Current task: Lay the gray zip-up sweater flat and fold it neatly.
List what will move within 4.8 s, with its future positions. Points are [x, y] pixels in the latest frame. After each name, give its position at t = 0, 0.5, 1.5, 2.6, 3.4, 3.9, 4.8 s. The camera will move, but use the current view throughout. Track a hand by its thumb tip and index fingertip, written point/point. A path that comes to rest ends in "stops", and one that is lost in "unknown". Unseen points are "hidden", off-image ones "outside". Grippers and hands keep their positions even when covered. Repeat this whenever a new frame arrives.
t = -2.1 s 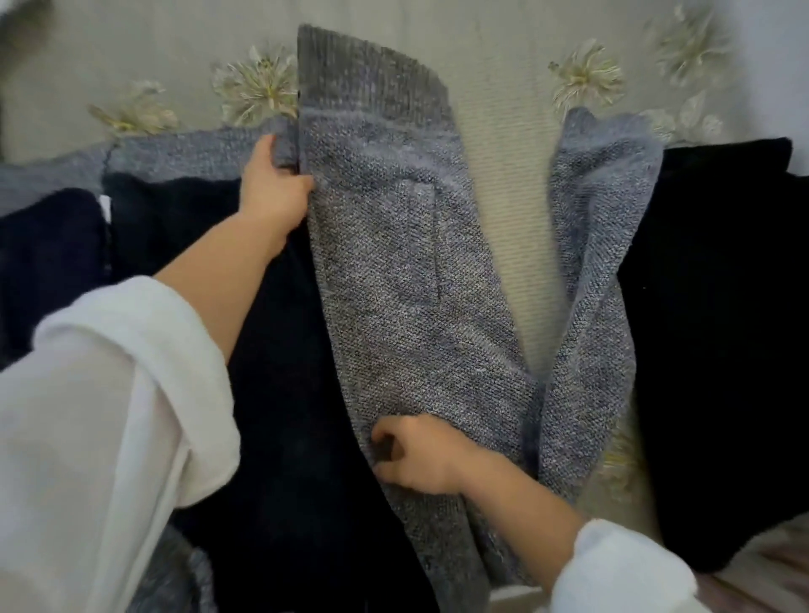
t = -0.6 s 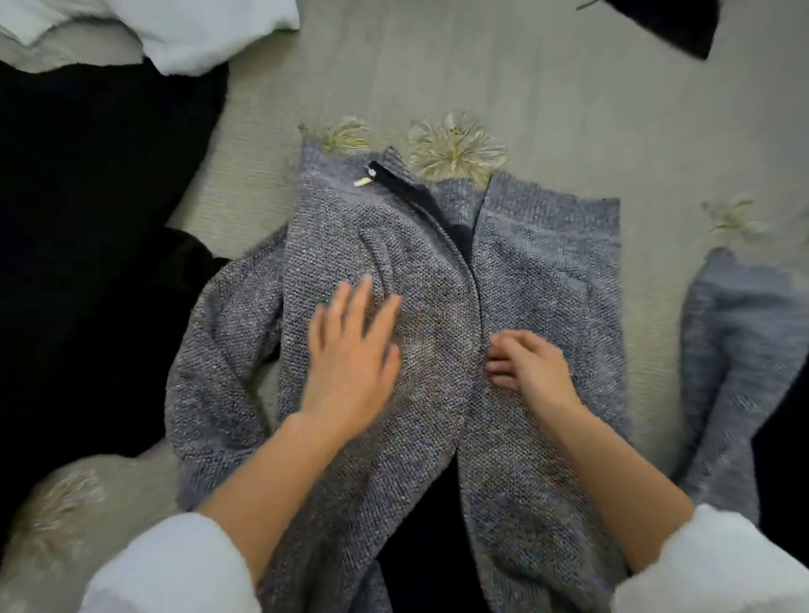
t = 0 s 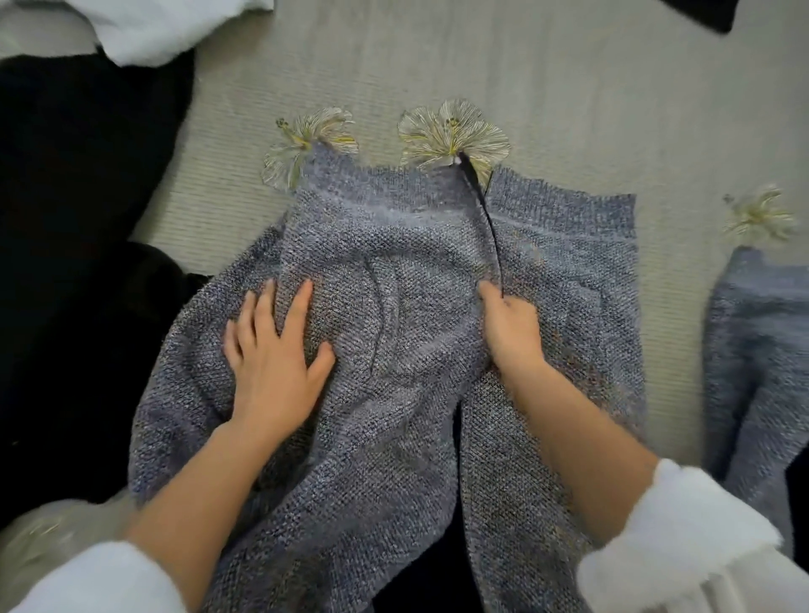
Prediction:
gray zip-up sweater: [442, 404] [446, 372] [462, 387] [469, 457] [461, 426] [460, 443] [474, 440]
left hand: [330, 338]/[306, 278] [326, 163]/[321, 173] [455, 483]/[439, 430] outside outside outside outside/[392, 544]
right hand: [483, 285]/[490, 317] [616, 223]/[608, 231] [471, 463]/[492, 447] outside outside outside [572, 611]/[560, 575]

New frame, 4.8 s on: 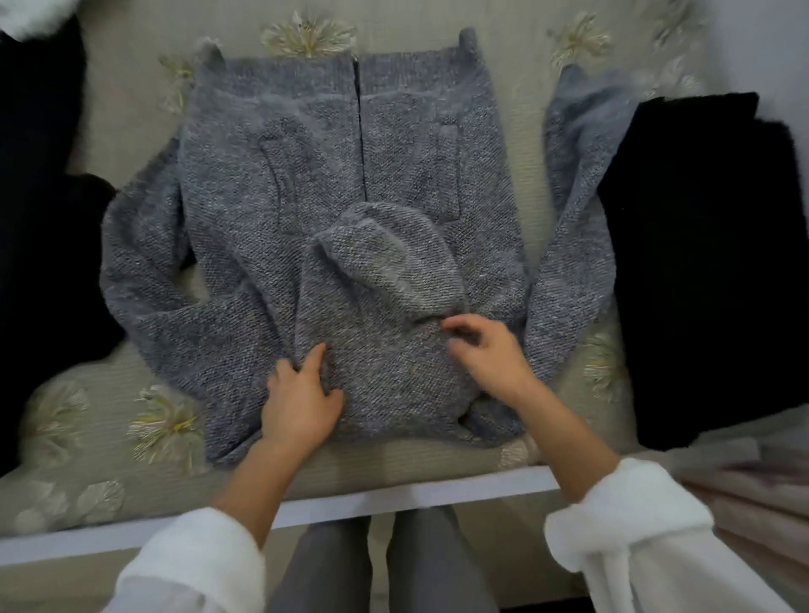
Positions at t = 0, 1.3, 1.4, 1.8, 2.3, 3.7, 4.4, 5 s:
gray zip-up sweater: [360, 253] [392, 225] [384, 235] [357, 253] [348, 260] [205, 219] [332, 246] [353, 243]
right hand: [446, 341]/[437, 324] outside [439, 9]/outside [451, 272]/[441, 237] [329, 294]/[314, 242] [319, 254]/[307, 251] [302, 140]/[304, 160] [415, 160]/[419, 140]

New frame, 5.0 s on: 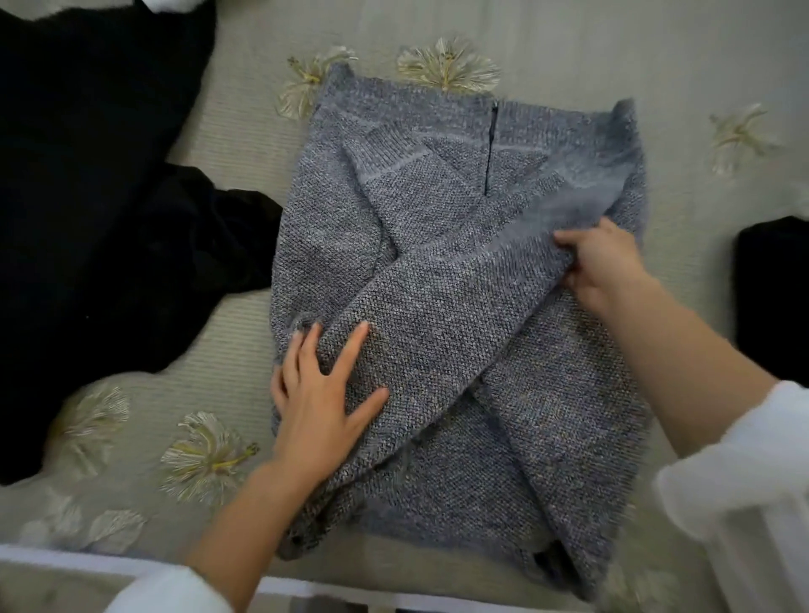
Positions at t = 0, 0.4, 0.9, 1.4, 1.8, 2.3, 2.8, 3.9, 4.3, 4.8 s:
gray zip-up sweater: [461, 316] [464, 329] [466, 364] [474, 390] [490, 448] outside [504, 579] [454, 415] [463, 421] outside
left hand: [386, 383]/[362, 317] [385, 455]/[374, 388] [291, 485]/[338, 453] [365, 558]/[398, 480] [339, 535]/[403, 490] outside [312, 397]/[292, 372] [330, 373]/[298, 319] [290, 401]/[273, 395] [437, 500]/[414, 464]
right hand: [548, 235]/[558, 215] [549, 398]/[574, 345] [577, 565]/[577, 502] [518, 583]/[538, 499] [609, 600]/[561, 511] outside [681, 424]/[720, 431] [610, 399]/[625, 358] [601, 428]/[629, 420] [690, 543]/[721, 522]

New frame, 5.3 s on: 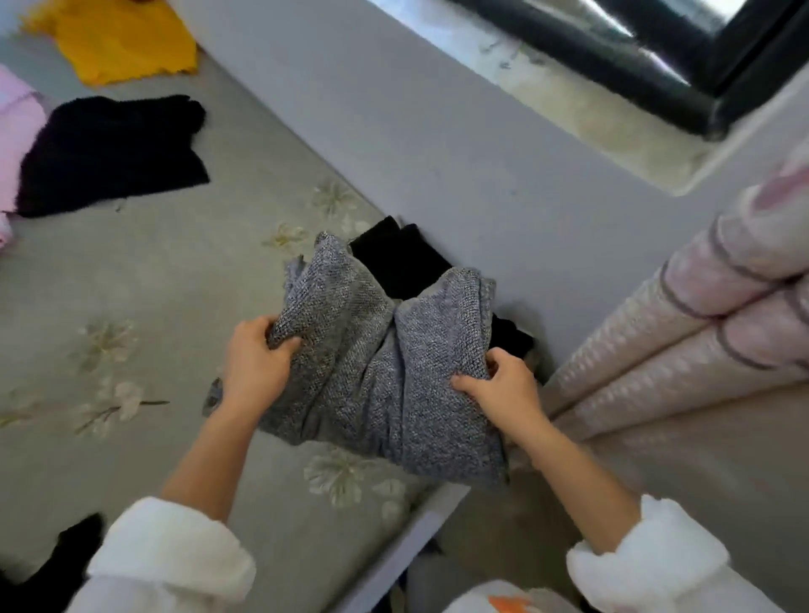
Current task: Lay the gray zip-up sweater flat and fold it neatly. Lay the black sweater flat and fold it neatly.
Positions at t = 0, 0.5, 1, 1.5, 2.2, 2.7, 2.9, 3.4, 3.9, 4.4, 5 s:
gray zip-up sweater: [379, 360] [471, 214] [439, 251] hidden hidden hidden hidden hidden hidden hidden hidden
black sweater: [51, 575] [51, 575] [51, 575] [51, 575] [51, 575] [51, 575] outside outside outside outside outside
left hand: [299, 336]/[294, 332] [359, 215]/[342, 195] [398, 348]/[394, 311] [296, 449]/[286, 430] outside outside outside outside unknown
right hand: [449, 376]/[465, 365] [489, 352]/[501, 355] [448, 390]/[460, 356] [348, 412]/[355, 381] outside outside outside outside outside unknown

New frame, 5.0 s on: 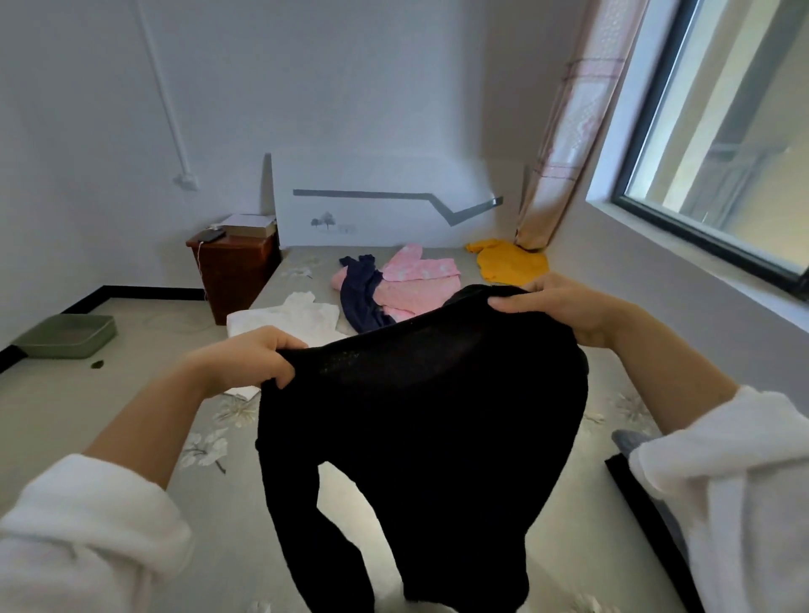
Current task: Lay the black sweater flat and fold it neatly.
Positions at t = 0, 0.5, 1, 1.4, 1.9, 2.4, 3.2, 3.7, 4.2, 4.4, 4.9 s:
black sweater: [436, 436] [442, 454] [420, 444] [434, 396] [422, 430] [432, 459] [414, 416] [434, 333] [427, 484] [434, 528] [435, 526]
left hand: [283, 386]/[312, 387] [446, 379]/[451, 363] [416, 271]/[424, 281] [336, 281]/[339, 281] [340, 314]/[337, 323] [348, 345]/[357, 367] [291, 297]/[281, 319] [315, 293]/[319, 276] [324, 563]/[324, 545] outside outside/[434, 596]
right hand: [487, 305]/[506, 328] [441, 322]/[441, 320] [435, 408]/[442, 385] [515, 319]/[510, 328] [517, 322]/[531, 347] [519, 319]/[533, 348] [561, 333]/[561, 347] [589, 313]/[572, 290] [569, 567]/[564, 529] outside outside

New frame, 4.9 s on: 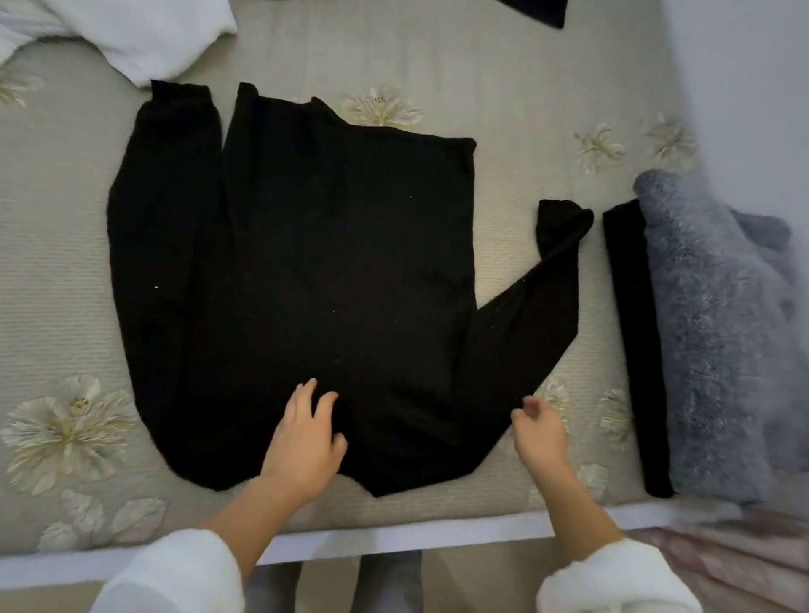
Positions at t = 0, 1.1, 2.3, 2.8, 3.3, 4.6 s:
black sweater: [341, 297] [380, 284] [332, 291] [332, 282] [284, 277] [346, 306]
left hand: [346, 422]/[333, 378] [477, 411]/[460, 370] [247, 379]/[253, 354] [188, 283]/[153, 252] [52, 345]/[54, 341] [226, 434]/[244, 373]
right hand: [519, 411]/[525, 399] [673, 273]/[676, 272] [349, 368]/[357, 323] [220, 369]/[226, 315] [167, 305]/[173, 293] [399, 218]/[428, 212]

